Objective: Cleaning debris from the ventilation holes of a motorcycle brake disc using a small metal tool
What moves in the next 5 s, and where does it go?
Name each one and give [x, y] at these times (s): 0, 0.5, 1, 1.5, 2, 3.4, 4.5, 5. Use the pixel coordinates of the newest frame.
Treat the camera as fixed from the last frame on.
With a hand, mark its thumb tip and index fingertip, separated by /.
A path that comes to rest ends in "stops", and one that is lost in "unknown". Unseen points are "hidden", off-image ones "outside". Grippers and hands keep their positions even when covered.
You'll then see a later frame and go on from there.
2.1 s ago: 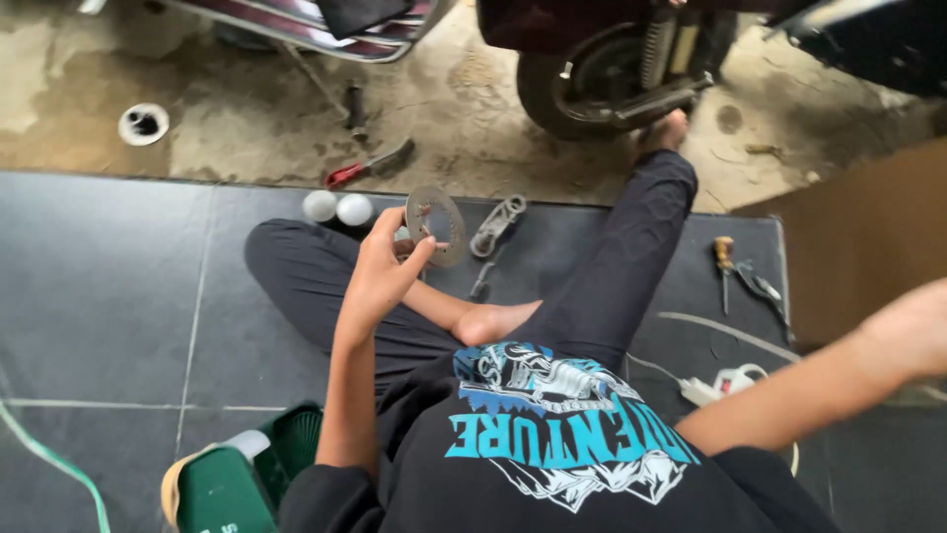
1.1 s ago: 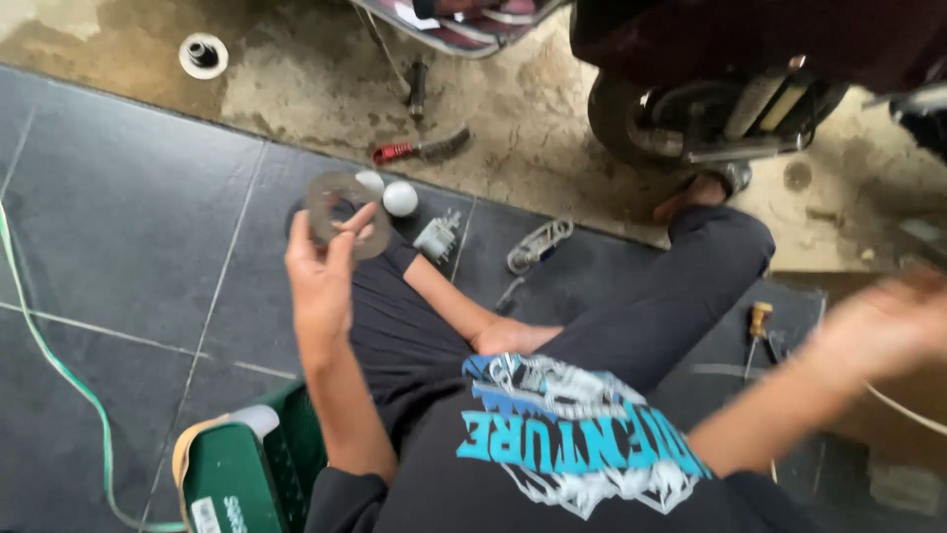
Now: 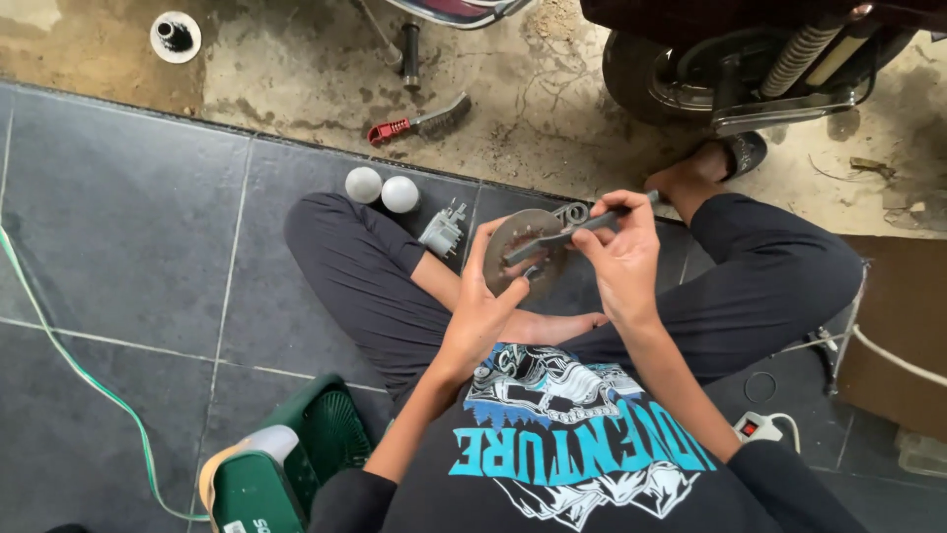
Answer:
ring-shaped metal disc: [525, 255] [527, 264] [533, 265] [541, 273] [536, 269] [522, 267] [524, 281] [517, 276]
slim black wire brush: [583, 227] [605, 218] [586, 227] [606, 222] [606, 211] [556, 240] [578, 211] [550, 236]
left hand: [530, 270]/[510, 212] [538, 276]/[526, 220] [541, 280]/[534, 226] [546, 288]/[541, 232] [543, 285]/[538, 231] [520, 266]/[527, 227] [515, 286]/[531, 236] [510, 282]/[520, 233]
right hand: [575, 229]/[607, 197] [586, 221]/[621, 198] [570, 228]/[600, 198] [593, 224]/[619, 208] [589, 215]/[612, 207] [551, 232]/[579, 225] [564, 219]/[600, 223] [545, 236]/[579, 236]

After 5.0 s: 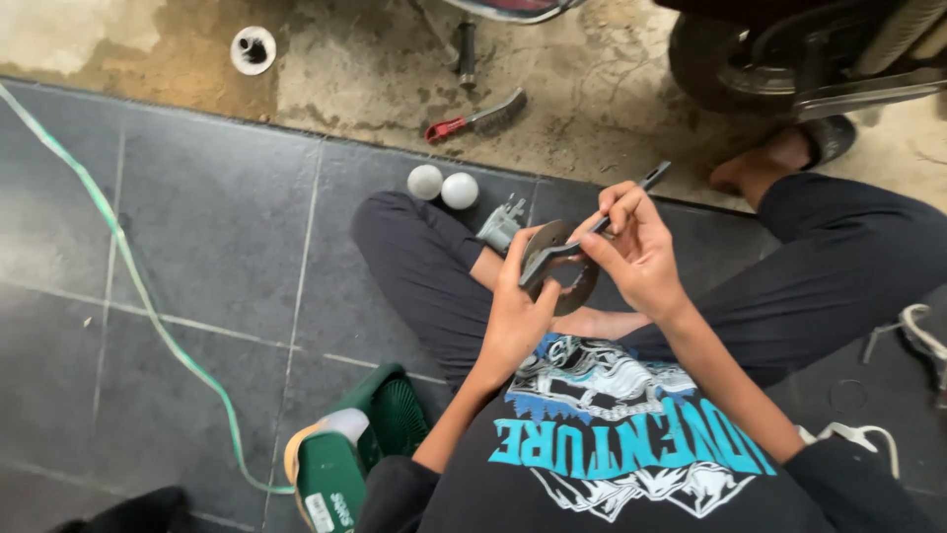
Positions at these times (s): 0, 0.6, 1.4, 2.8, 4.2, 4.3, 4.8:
slim black wire brush: [595, 228] [608, 208] [603, 200] [611, 201] [596, 204] [618, 186] [582, 211]
right hand: [589, 228]/[625, 228] [598, 211]/[636, 215] [589, 208]/[622, 204] [599, 205]/[625, 203] [587, 214]/[610, 208] [600, 199]/[623, 195] [577, 216]/[596, 215]

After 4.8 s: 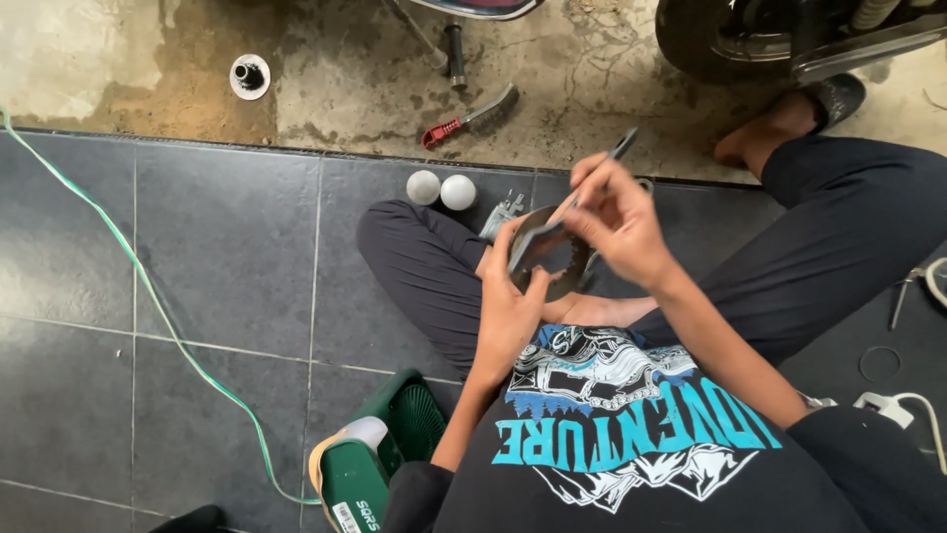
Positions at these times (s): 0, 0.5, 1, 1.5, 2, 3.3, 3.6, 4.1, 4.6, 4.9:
ring-shaped metal disc: [549, 255] [551, 254] [546, 258] [546, 241] [566, 208] [590, 193] [596, 195] [537, 209] [581, 223] [573, 235]
slim black wire brush: [574, 201] [589, 189] [581, 192] [595, 232] [631, 212] [647, 219] [653, 218] [616, 183] [657, 211] [682, 185]
left hand: [538, 262]/[539, 212] [539, 262]/[541, 210] [538, 266]/[542, 217] [534, 250]/[533, 201] [445, 292]/[411, 203] [425, 402]/[370, 402] [469, 220]/[455, 214] [538, 225]/[516, 179] [558, 238]/[544, 191] [574, 253]/[562, 191]
right hand: [570, 207]/[589, 204] [577, 202]/[603, 196] [570, 202]/[592, 195] [594, 208]/[574, 225] [599, 204]/[589, 209] [626, 200]/[615, 201] [632, 196]/[620, 198] [594, 189]/[594, 183] [608, 230]/[660, 150] [637, 197]/[689, 138]

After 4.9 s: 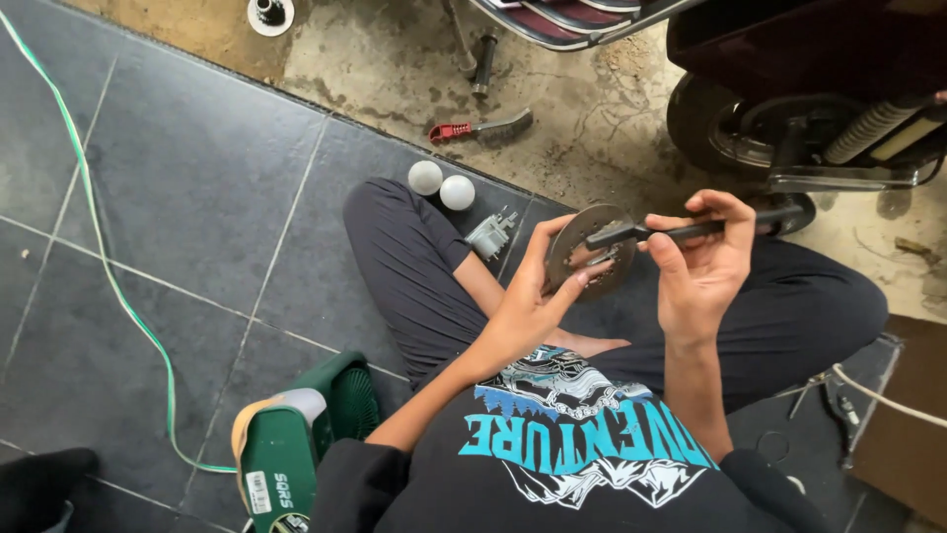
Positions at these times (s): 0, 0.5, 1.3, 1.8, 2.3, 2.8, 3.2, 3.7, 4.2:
slim black wire brush: [690, 231] [682, 219] [645, 226] [665, 211] [632, 220] [629, 219] [644, 207] [626, 218] [634, 214]
right hand: [648, 233]/[704, 192] [639, 226]/[684, 188] [616, 236]/[645, 193] [625, 228]/[656, 182] [599, 236]/[627, 186] [597, 230]/[630, 173] [605, 222]/[642, 164] [593, 234]/[628, 166] [599, 228]/[634, 166]

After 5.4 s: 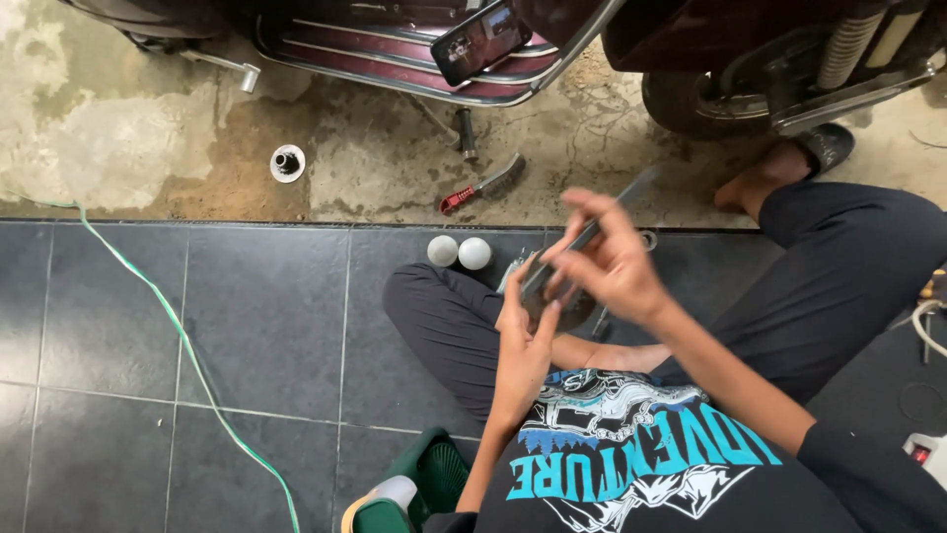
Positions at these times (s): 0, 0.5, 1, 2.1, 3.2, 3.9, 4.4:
slim black wire brush: [589, 232] [614, 213] [593, 238] [585, 244] [595, 229] [610, 226] [594, 241]
right hand: [563, 255]/[576, 187] [579, 243]/[592, 177] [566, 267]/[574, 198] [566, 264]/[565, 194] [563, 259]/[572, 189] [579, 253]/[591, 183] [570, 266]/[575, 196]

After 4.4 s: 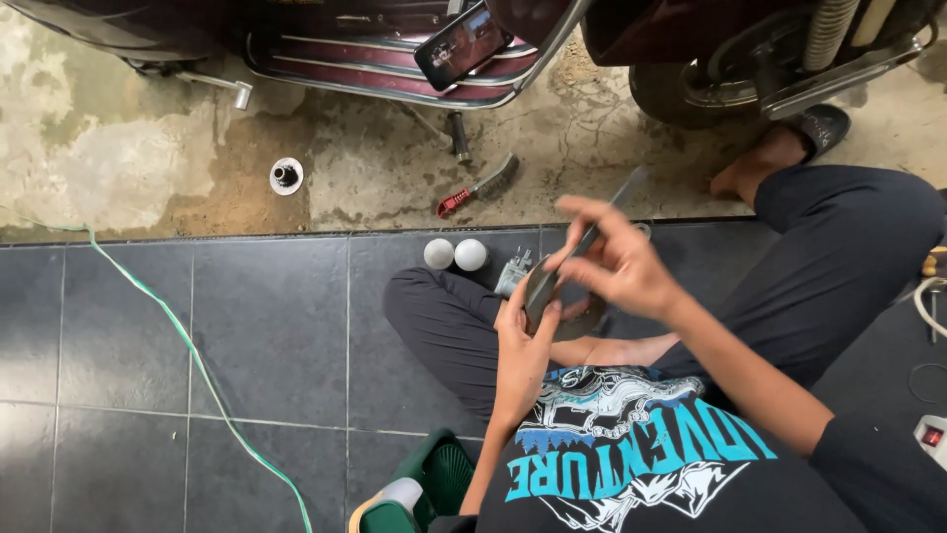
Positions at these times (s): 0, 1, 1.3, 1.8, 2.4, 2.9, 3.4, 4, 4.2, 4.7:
slim black wire brush: [587, 238] [584, 216] [589, 216] [576, 246] [576, 249] [583, 239] [582, 233] [584, 233] [577, 250] [583, 237]
right hand: [565, 265]/[566, 194] [553, 256]/[553, 188] [557, 254]/[557, 186] [553, 274]/[548, 210] [556, 273]/[550, 212] [560, 268]/[556, 204] [559, 263]/[555, 203] [560, 268]/[555, 208] [556, 278]/[550, 218] [557, 268]/[555, 211]

